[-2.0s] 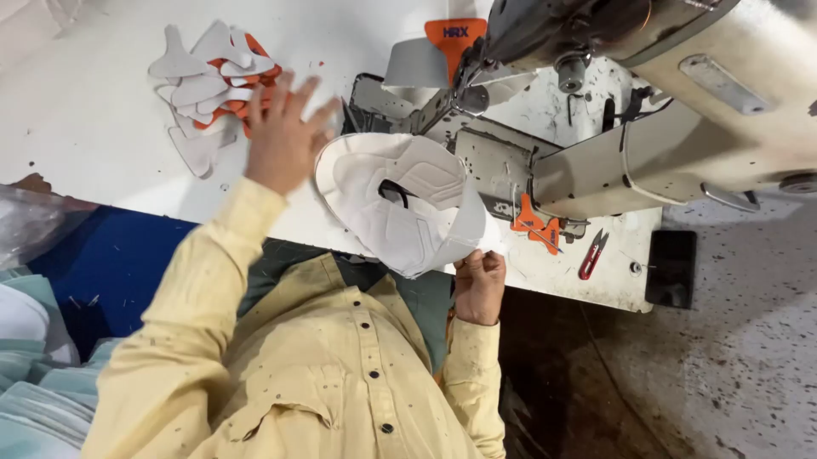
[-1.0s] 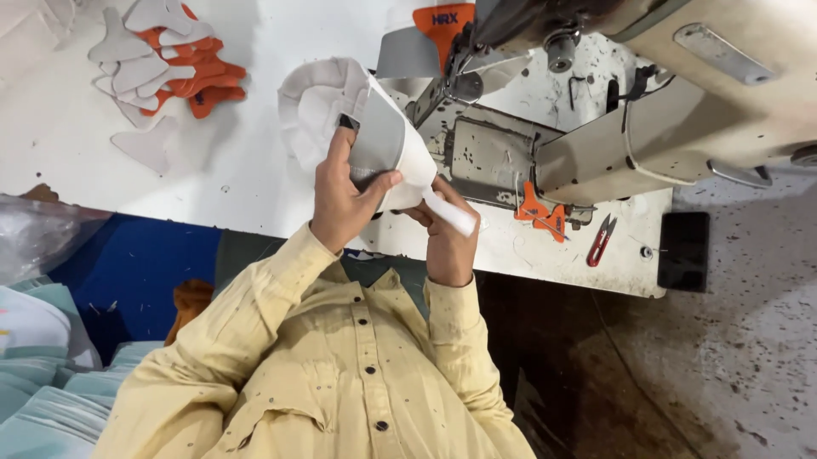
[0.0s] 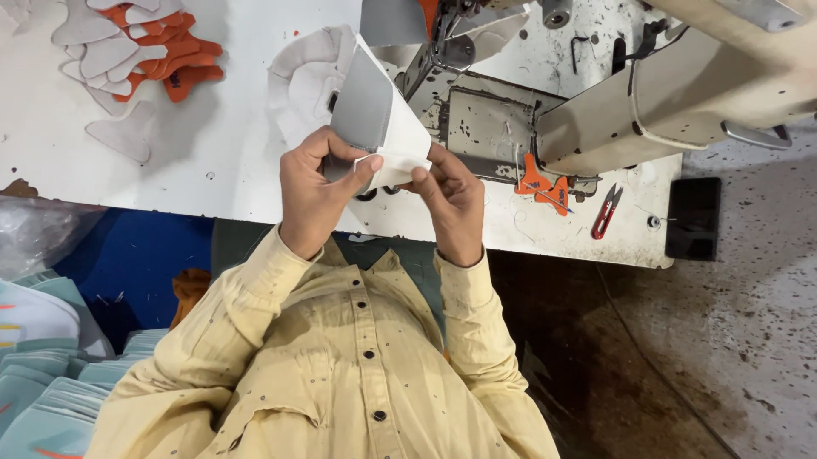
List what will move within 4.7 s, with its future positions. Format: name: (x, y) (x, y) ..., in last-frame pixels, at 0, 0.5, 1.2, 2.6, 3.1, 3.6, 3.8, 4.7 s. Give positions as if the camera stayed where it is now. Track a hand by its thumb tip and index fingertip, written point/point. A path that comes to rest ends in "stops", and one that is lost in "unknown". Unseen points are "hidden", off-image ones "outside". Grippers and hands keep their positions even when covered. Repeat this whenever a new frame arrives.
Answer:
white and grey shoe upper: (355, 112) (354, 112) (354, 114) (350, 123) (353, 121) (361, 100) (362, 94) (354, 94)
orange HRX patch: hidden hidden hidden hidden (257, 157) (382, 157) (383, 151) (383, 150)
left hand: (378, 160)/(360, 167) (378, 160)/(361, 165) (378, 158)/(349, 165) (101, 37)/(100, 37) (258, 164)/(235, 97) (381, 161)/(380, 132) (380, 146)/(380, 134) (381, 145)/(377, 132)

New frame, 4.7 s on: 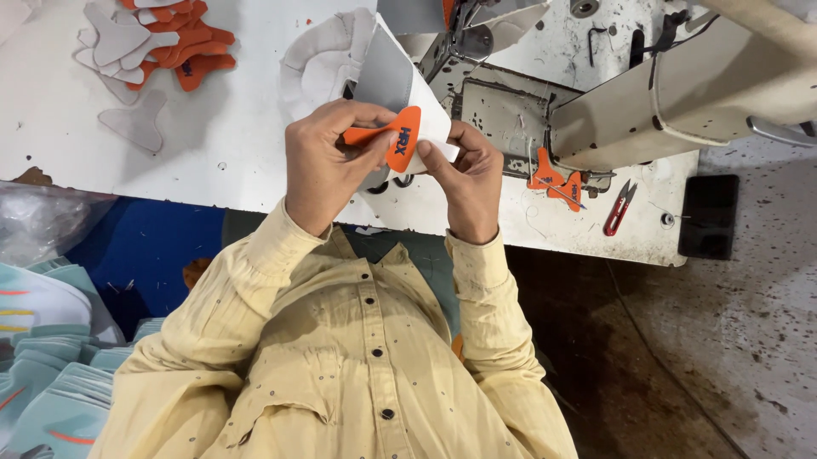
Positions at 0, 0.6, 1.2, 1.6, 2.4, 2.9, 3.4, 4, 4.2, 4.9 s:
white and grey shoe upper: (365, 79) (367, 92) (348, 101) (343, 121) (467, 159) (434, 88) (429, 72) (438, 71) (440, 77) (438, 49)
white and grey shoe upper with orange patch: (428, 18) (428, 18) (428, 18) (428, 18) (428, 18) (428, 18) (428, 18) (428, 18) outside hidden
orange HRX patch: (394, 138) (395, 142) (379, 150) (343, 159) (443, 153) (436, 71) (436, 48) (439, 45) (443, 54) (436, 10)
left hand: (392, 133)/(389, 118) (375, 155)/(334, 104) (379, 156)/(359, 141) (341, 153)/(316, 129) (436, 172)/(434, 116) (429, 88)/(416, 22) (431, 63)/outside (418, 55)/outside (424, 53)/outside (438, 6)/outside
right hand: (422, 144)/(425, 133) (418, 144)/(427, 135) (398, 156)/(408, 152) (425, 186)/(413, 164) (486, 204)/(466, 147) (507, 102)/(456, 48) (506, 79)/(457, 29) (505, 101)/(476, 54) (507, 107)/(480, 63) (465, 99)/(464, 25)

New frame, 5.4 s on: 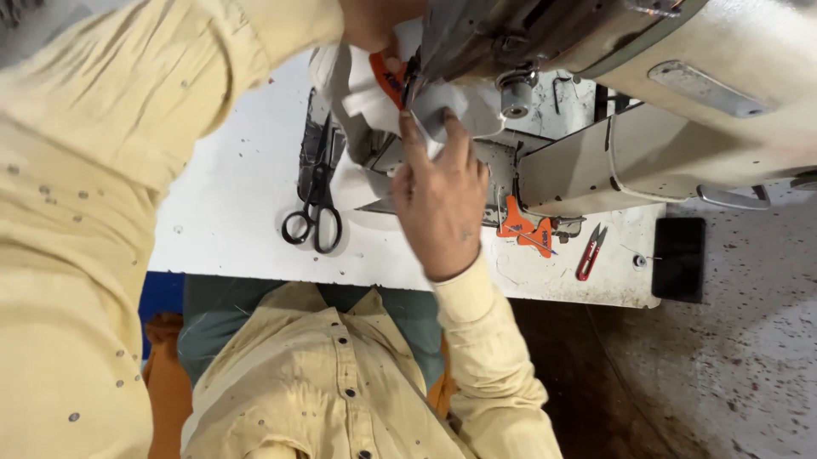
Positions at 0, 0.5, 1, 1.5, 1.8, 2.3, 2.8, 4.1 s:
white and grey shoe upper: (396, 105) (379, 124) (389, 142) (391, 137) (397, 137) (386, 146) stops
white and grey shoe upper with orange patch: hidden hidden (344, 46) (298, 79) (297, 78) (275, 92) (268, 96) hidden
orange HRX patch: (389, 79) (382, 88) (386, 113) (381, 114) (379, 106) (375, 111) stops
black scissors: (315, 198) (315, 198) (315, 198) (315, 198) (315, 198) (315, 198) (299, 264) (312, 244)
left hand: (387, 77)/(411, 30) (369, 98)/(368, 39) (385, 135)/(369, 78) (385, 132)/(356, 107) (387, 124)/(354, 102) (372, 144)/(339, 125) (285, 136)/(262, 113) (350, 131)/(330, 147)
right hand: (414, 164)/(410, 111) (466, 139)/(433, 111) (466, 102)/(466, 88) (428, 96)/(425, 79) (430, 80)/(430, 64) (313, 258)/(316, 223) (329, 254)/(332, 234) (402, 221)/(421, 194)

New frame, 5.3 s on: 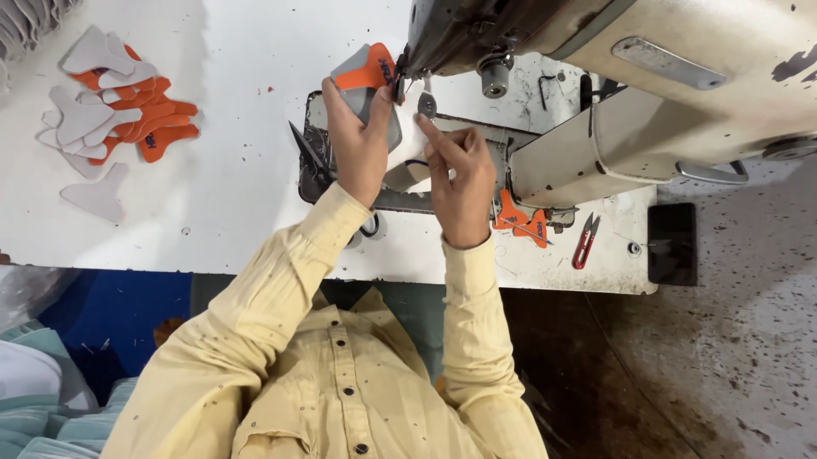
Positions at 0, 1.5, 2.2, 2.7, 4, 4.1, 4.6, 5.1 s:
white and grey shoe upper: (398, 115) (382, 125) (393, 125) (386, 101) (405, 90) stops
white and grey shoe upper: hidden hidden hidden hidden hidden hidden outside (360, 201)
orange HRX patch: (370, 70) (377, 119) (392, 126) (385, 102) (403, 86) stops
left hand: (386, 88)/(364, 75) (361, 152)/(370, 121) (390, 182)/(399, 145) (382, 157)/(389, 123) (229, 105)/(195, 68) (37, 136)/outside outside (384, 240)/(376, 199)
right hand: (433, 153)/(422, 118) (432, 152)/(416, 122) (442, 109)/(427, 105) (453, 104)/(423, 85) (510, 231)/(508, 233) (458, 269)/(454, 251) (365, 264)/(348, 257) (424, 245)/(430, 225)

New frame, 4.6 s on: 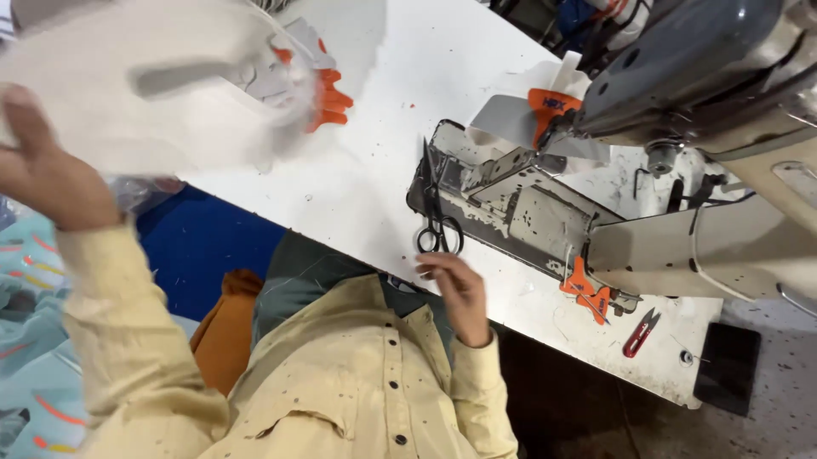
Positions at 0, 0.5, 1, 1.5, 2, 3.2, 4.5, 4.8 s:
white and grey shoe upper: (160, 87) (456, 209) (472, 190) (473, 190) (472, 190) (451, 190) (466, 176) (471, 174)
left hand: (17, 101)/(14, 90) (472, 250)/(473, 212) (493, 226)/(488, 176) (486, 234)/(471, 229) (480, 230)/(469, 228) (464, 220)/(438, 219) (475, 220)/(481, 203) (483, 212)/(482, 201)
right hand: (439, 267)/(426, 256) (498, 268)/(507, 252) (522, 254)/(511, 227) (516, 245)/(502, 228) (512, 243)/(494, 232) (488, 234)/(486, 225) (504, 227)/(500, 219) (503, 227)/(500, 218)

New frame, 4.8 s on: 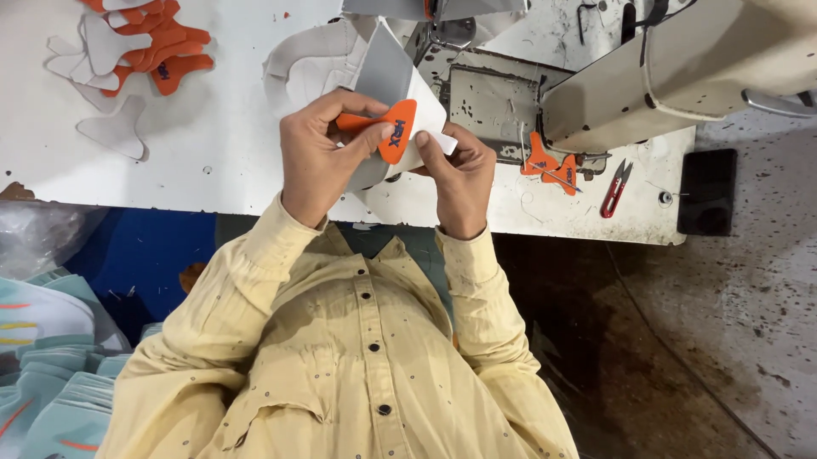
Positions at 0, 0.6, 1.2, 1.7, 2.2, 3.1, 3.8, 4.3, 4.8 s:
white and grey shoe upper: (360, 83) (357, 86) (362, 101) (348, 99) (343, 94) (455, 188) (414, 72) (413, 67) (422, 60)
orange HRX patch: (389, 129) (392, 130) (398, 139) (389, 144) (375, 146) (435, 200) (416, 55) (416, 48) (423, 41)
left hand: (388, 126)/(382, 113) (392, 125)/(383, 111) (350, 128)/(342, 103) (387, 146)/(368, 121) (377, 148)/(354, 139) (430, 208)/(426, 152) (410, 64)/outside (414, 52)/outside (414, 50)/outside
right hand: (423, 136)/(419, 125) (420, 138)/(417, 128) (419, 144)/(421, 133) (406, 151)/(415, 129) (394, 154)/(400, 141) (493, 231)/(442, 185) (492, 91)/(429, 28) (491, 84)/(434, 27) (490, 79)/(444, 18)

